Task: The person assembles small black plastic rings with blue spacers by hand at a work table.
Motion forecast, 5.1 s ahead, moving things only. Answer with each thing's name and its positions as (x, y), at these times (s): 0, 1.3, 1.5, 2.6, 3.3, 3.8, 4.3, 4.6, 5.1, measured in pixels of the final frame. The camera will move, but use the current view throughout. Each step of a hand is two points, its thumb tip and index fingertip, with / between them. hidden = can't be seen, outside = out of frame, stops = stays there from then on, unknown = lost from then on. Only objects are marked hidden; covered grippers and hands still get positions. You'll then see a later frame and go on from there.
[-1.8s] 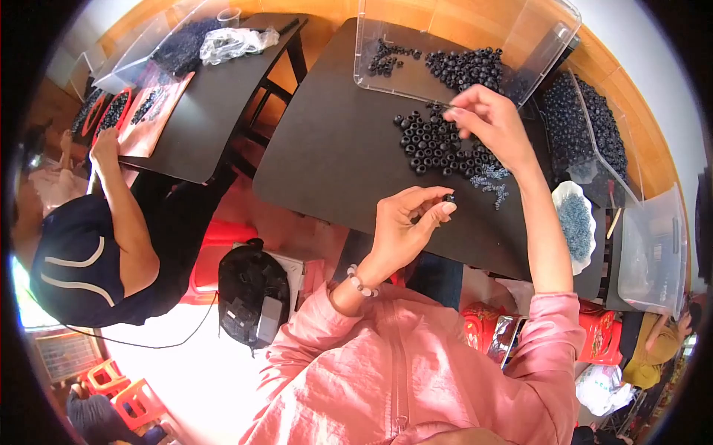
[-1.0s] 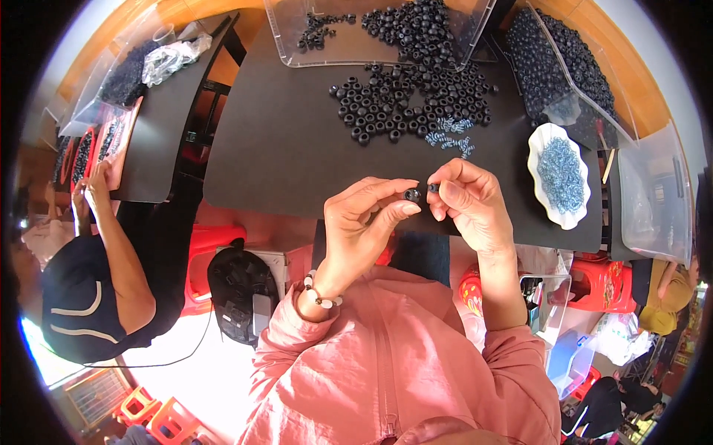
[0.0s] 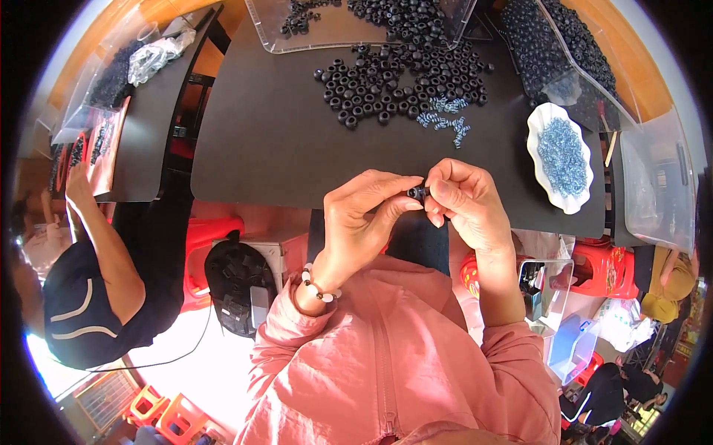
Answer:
black plastic ring: (417, 192) hidden hidden (420, 233) (427, 236) (414, 215) (411, 209) (413, 208) hidden
left hand: (415, 203)/(415, 180) (390, 213)/(416, 205) (391, 215)/(415, 208) (399, 229)/(423, 216) (411, 235)/(429, 221) (405, 218)/(410, 201) (402, 213)/(404, 198) (407, 215)/(406, 199) (397, 186)/(399, 188)
right hand: (438, 181)/(431, 188) (426, 206)/(443, 217) (426, 207)/(443, 218) (438, 220)/(424, 233) (444, 222)/(427, 234) (443, 187)/(415, 210) (436, 196)/(412, 214) (431, 201)/(422, 223) (565, 36)/(557, 39)

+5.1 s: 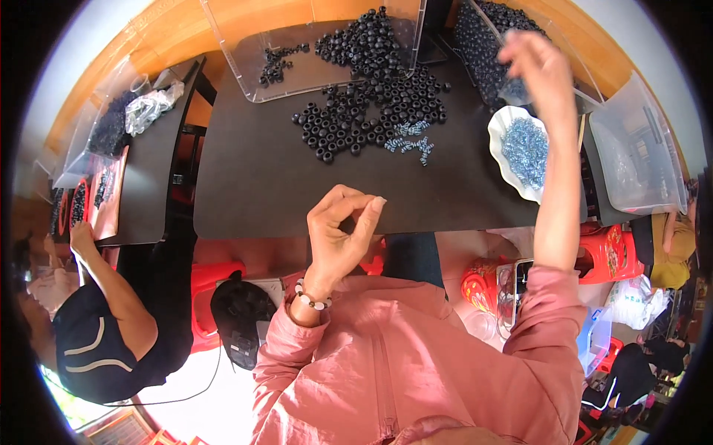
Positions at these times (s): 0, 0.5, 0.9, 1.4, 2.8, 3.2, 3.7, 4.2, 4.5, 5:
black plastic ring: hidden hidden (448, 117) hidden (367, 180) (365, 178) (374, 182) (377, 196) stops
small blue coil spacer: hidden hidden hidden hidden hidden hidden (409, 152) (399, 189) (391, 192) (381, 202)
left hand: (377, 205)/(379, 207) (374, 198)/(376, 201) (375, 197)/(377, 198) (377, 177)/(379, 168) (371, 189)/(367, 171) (367, 186)/(364, 169) (368, 187)/(373, 171) (363, 200)/(377, 180) (354, 194)/(382, 193) (358, 188)/(380, 193)
right hand: (509, 40)/(503, 44) (457, 103)/(455, 98) (455, 122)/(455, 113) (409, 152)/(413, 139) (405, 152)/(406, 148) (409, 141)/(415, 139) (416, 142)/(413, 156) (406, 183)/(407, 190) (397, 186)/(401, 193) (383, 204)/(389, 200)

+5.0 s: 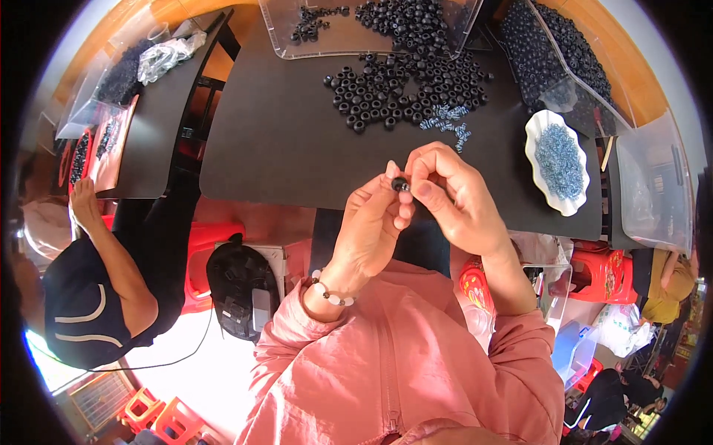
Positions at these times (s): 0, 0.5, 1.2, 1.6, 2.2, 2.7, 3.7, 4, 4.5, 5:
black plastic ring: (399, 184) (350, 125) (295, 66) (311, 83) (345, 122) (386, 172) (389, 205) (386, 208) (375, 205) (376, 204)
small blue coil spacer: (408, 187) hidden hidden hidden hidden (425, 173) (390, 209) hidden hidden hidden
left hand: (384, 168)/(406, 176) (325, 95)/(331, 81) (255, 75)/(270, 75) (294, 66)/(285, 58) (323, 85)/(317, 84) (368, 172)/(390, 158) (378, 200)/(398, 198) (384, 215)/(397, 197) (372, 212)/(380, 194) (370, 212)/(376, 195)
right hand: (411, 189)/(417, 185) (446, 125)/(445, 127) (453, 125)/(444, 130) (449, 126)/(442, 132) (449, 128)/(444, 134) (435, 170)/(432, 174) (396, 197)/(400, 196) (395, 206)/(396, 202) (445, 371)/(423, 373) (501, 219)/(490, 226)

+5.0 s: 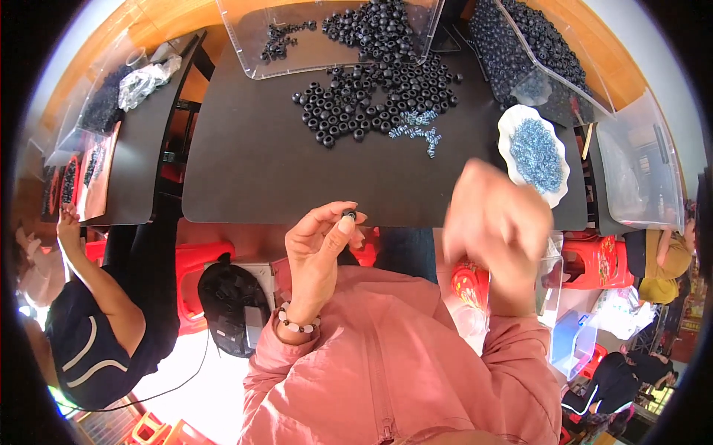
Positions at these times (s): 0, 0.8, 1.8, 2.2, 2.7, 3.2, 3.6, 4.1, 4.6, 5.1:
black plastic ring: (350, 215) (362, 206) (357, 218) (360, 220) (362, 219) (373, 220) (373, 212) (364, 152) (377, 162) (373, 159)
left hand: (345, 223)/(350, 206) (365, 215)/(370, 198) (361, 223)/(369, 209) (363, 225)/(372, 211) (364, 226)/(371, 211) (371, 228)/(377, 213) (373, 220)/(376, 202) (368, 161)/(368, 142) (379, 175)/(378, 154) (379, 171)/(376, 153)
right hand: (469, 220)/(460, 227) (450, 141)/(450, 130) (435, 139)/(436, 129) (439, 144)/(440, 135) (423, 168)/(442, 153) (421, 149)/(427, 139) (458, 122)/(457, 119) (430, 149)/(427, 140) (416, 156)/(416, 148) (421, 143)/(419, 137)

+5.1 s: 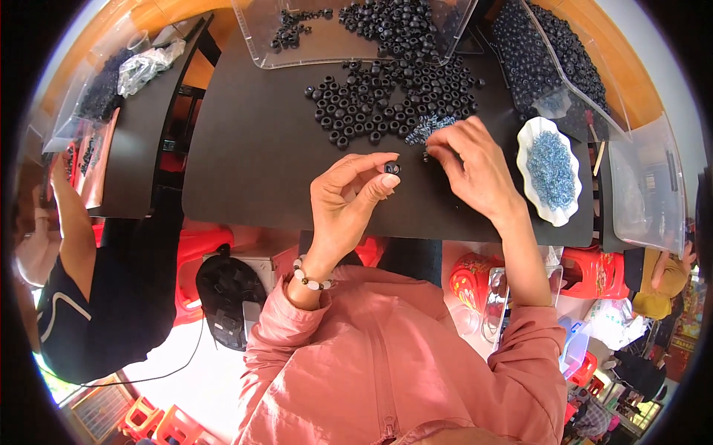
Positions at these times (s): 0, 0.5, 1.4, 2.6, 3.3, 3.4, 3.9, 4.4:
black plastic ring: (392, 168) (397, 171) (394, 166) (399, 178) (409, 196) (409, 196) (409, 198) (411, 207)
small black plastic plug: hidden hidden (414, 88) (408, 179) hidden hidden hidden hidden
left hand: (396, 181)/(395, 160) (400, 182)/(399, 163) (398, 178)/(396, 158) (402, 189)/(398, 173) (405, 203)/(408, 181) (405, 204)/(408, 183) (405, 205)/(410, 185) (411, 213)/(413, 193)
right hand: (440, 151)/(439, 144) (436, 100)/(434, 95) (421, 93)/(418, 87) (410, 181)/(416, 177) (420, 195)/(405, 195) (421, 195)/(405, 196) (416, 199)/(402, 198) (424, 208)/(405, 204)

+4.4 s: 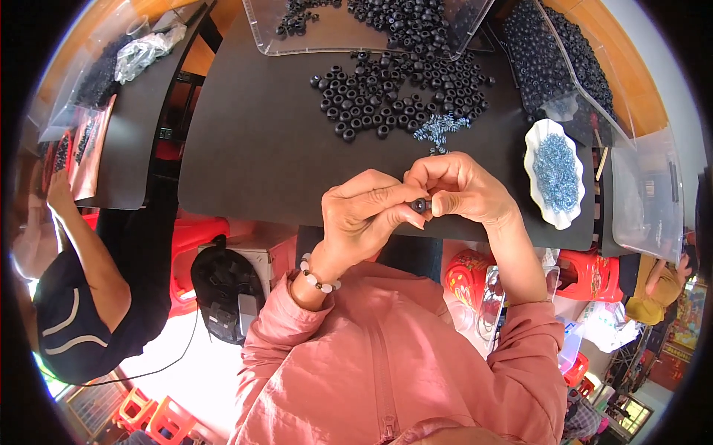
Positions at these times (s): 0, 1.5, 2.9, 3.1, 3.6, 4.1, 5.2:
black plastic ring: hidden hidden hidden hidden (414, 124) (413, 124) (380, 149)
left hand: (419, 212)/(422, 192) (412, 207)/(419, 193) (412, 184)/(412, 180) (408, 184)/(405, 184) (402, 173)/(397, 181) (395, 165)/(396, 159) (384, 161)/(387, 140)
right hand: (435, 207)/(413, 203) (429, 207)/(409, 205) (596, 59)/(598, 54) (558, 64)/(559, 53) (419, 132)/(424, 118) (419, 132)/(428, 122) (521, 414)/(518, 401)

